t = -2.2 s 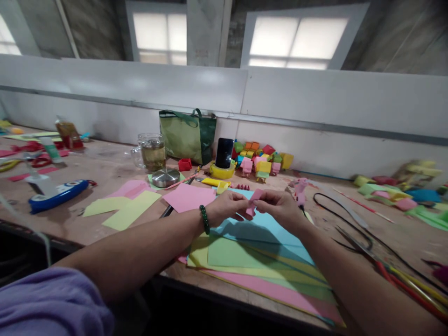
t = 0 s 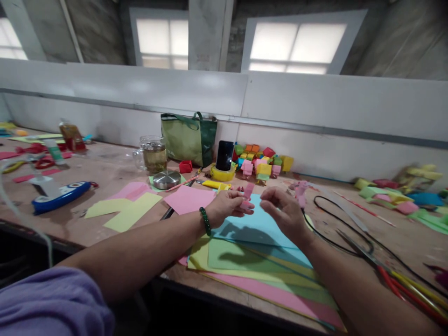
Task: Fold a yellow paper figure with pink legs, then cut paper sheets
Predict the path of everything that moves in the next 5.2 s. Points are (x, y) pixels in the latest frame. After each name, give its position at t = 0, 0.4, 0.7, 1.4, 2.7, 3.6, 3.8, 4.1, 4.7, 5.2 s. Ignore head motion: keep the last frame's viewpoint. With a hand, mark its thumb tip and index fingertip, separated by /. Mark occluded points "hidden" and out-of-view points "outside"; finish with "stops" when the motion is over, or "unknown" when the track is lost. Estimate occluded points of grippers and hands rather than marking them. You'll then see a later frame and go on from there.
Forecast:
small folded pink paper piece: (247, 194) (251, 197) (251, 195) (252, 194) (252, 206) (251, 201) (254, 202) (257, 212) (258, 208) (259, 207)
left hand: (252, 199)/(251, 203) (253, 199)/(252, 204) (249, 200)/(252, 205) (252, 204)/(252, 205) (258, 201)/(255, 210) (257, 205)/(254, 202) (259, 206)/(255, 198) (264, 212)/(256, 214) (268, 210)/(255, 218) (264, 206)/(255, 217)
right hand: (256, 201)/(260, 200) (248, 201)/(249, 207) (248, 200)/(250, 207) (248, 199)/(251, 207) (254, 202)/(254, 201) (255, 200)/(253, 200) (255, 201)/(258, 208) (260, 209)/(265, 217) (262, 213)/(263, 227) (259, 210)/(261, 223)

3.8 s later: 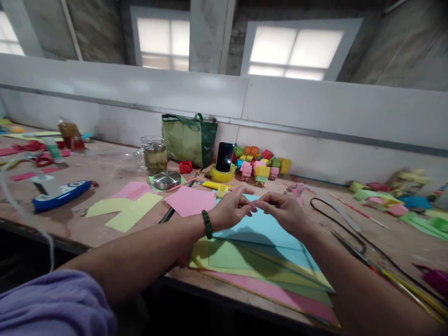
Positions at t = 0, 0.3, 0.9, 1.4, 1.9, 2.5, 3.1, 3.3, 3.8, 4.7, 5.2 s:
small folded pink paper piece: (253, 203) (257, 213) (258, 209) (258, 208) (258, 209) (257, 209) (258, 208) (257, 208) (257, 205) (258, 208) (257, 213)
left hand: (258, 207)/(255, 199) (263, 213)/(256, 215) (267, 211)/(255, 219) (264, 207)/(255, 218) (266, 211)/(258, 220) (266, 213)/(259, 222) (265, 211)/(260, 221) (265, 211)/(261, 221) (263, 205)/(260, 215) (268, 207)/(262, 219) (268, 208)/(258, 221)
right hand: (255, 203)/(257, 209) (260, 210)/(264, 218) (262, 214)/(262, 227) (259, 211)/(260, 224) (261, 210)/(261, 212) (264, 213)/(257, 208) (263, 214)/(257, 212) (263, 215)/(256, 211) (261, 218)/(251, 209) (266, 219)/(258, 214) (264, 207)/(264, 216)

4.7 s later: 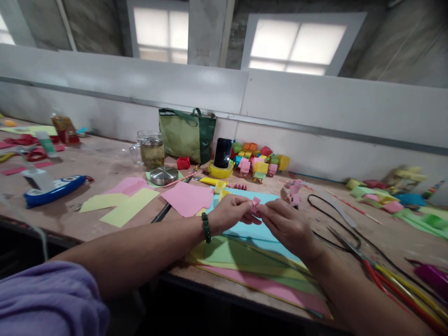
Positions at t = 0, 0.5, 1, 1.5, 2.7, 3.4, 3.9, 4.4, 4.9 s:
small folded pink paper piece: (255, 203) (254, 209) (253, 213) (257, 213) (253, 204) stops
left hand: (265, 203)/(259, 214) (265, 203)/(255, 216) (268, 212)/(255, 220) (265, 218)/(251, 223) (262, 206)/(255, 211) (261, 207)/(257, 210) (260, 203)/(252, 204) (258, 198)/(252, 202) (258, 199)/(256, 202)
right hand: (263, 214)/(255, 210) (261, 203)/(262, 212) (258, 209)/(258, 218) (257, 208)/(260, 221) (256, 206)/(256, 220) (254, 212)/(251, 208) (253, 212)/(255, 210) (257, 211)/(258, 209) (258, 211)/(260, 208)

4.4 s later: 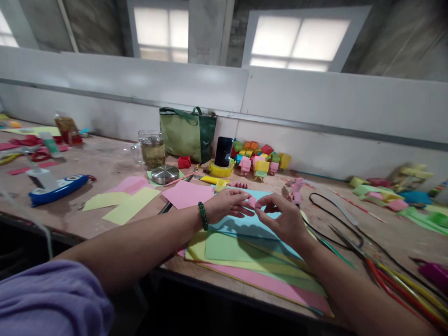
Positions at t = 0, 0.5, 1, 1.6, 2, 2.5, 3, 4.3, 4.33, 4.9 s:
left hand: (258, 196)/(253, 200) (258, 197)/(257, 200) (258, 212)/(254, 206) (260, 210)/(256, 214) (263, 212)/(254, 214) (262, 210)/(254, 211) (257, 206)/(253, 212) (254, 206)/(253, 209) (254, 206)/(253, 209) (258, 203)/(255, 210)
right hand: (257, 209)/(258, 207) (259, 209)/(260, 206) (253, 214)/(256, 216) (251, 210)/(254, 206) (255, 207)/(257, 208) (257, 204)/(253, 203) (255, 207)/(256, 203) (256, 204)/(252, 198) stops

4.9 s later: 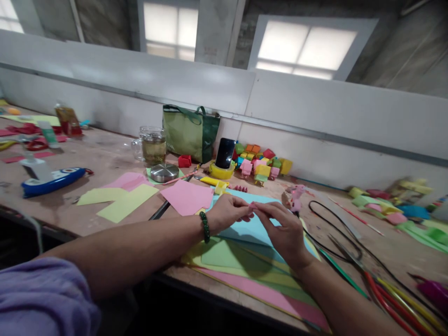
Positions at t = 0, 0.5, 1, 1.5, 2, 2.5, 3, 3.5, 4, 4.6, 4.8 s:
left hand: (259, 209)/(255, 215) (258, 209)/(255, 215) (259, 210)/(255, 215) (259, 210)/(257, 215) (258, 209)/(259, 216) (260, 209)/(259, 215) (263, 206)/(260, 214) (266, 208)/(258, 218) (266, 212)/(254, 222) (267, 209)/(252, 219) (258, 193)/(259, 215)
right hand: (258, 211)/(253, 206) (256, 211)/(255, 211) (259, 211)/(255, 207) (260, 212)/(257, 212) (261, 215)/(256, 213) (261, 216)/(255, 211) (262, 217)/(255, 210) (262, 206)/(264, 216) (256, 212)/(259, 221) (259, 212)/(259, 221) (264, 210)/(263, 214)

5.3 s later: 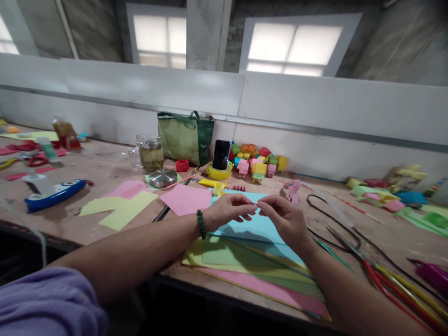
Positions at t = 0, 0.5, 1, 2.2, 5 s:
open yellow paper box: (218, 189) (218, 189) (218, 189) (227, 203) (227, 218)
pink hot glue gun: (293, 191) (293, 191) (293, 191) (293, 191) (326, 182)
left hand: (262, 208)/(254, 210) (257, 208)/(256, 210) (246, 205)/(244, 196) (229, 212)/(227, 198) (241, 189)/(241, 189)
right hand: (259, 204)/(259, 206) (260, 204)/(261, 201) (253, 213)/(253, 206) (274, 193)/(271, 194) (313, 180)/(314, 192)

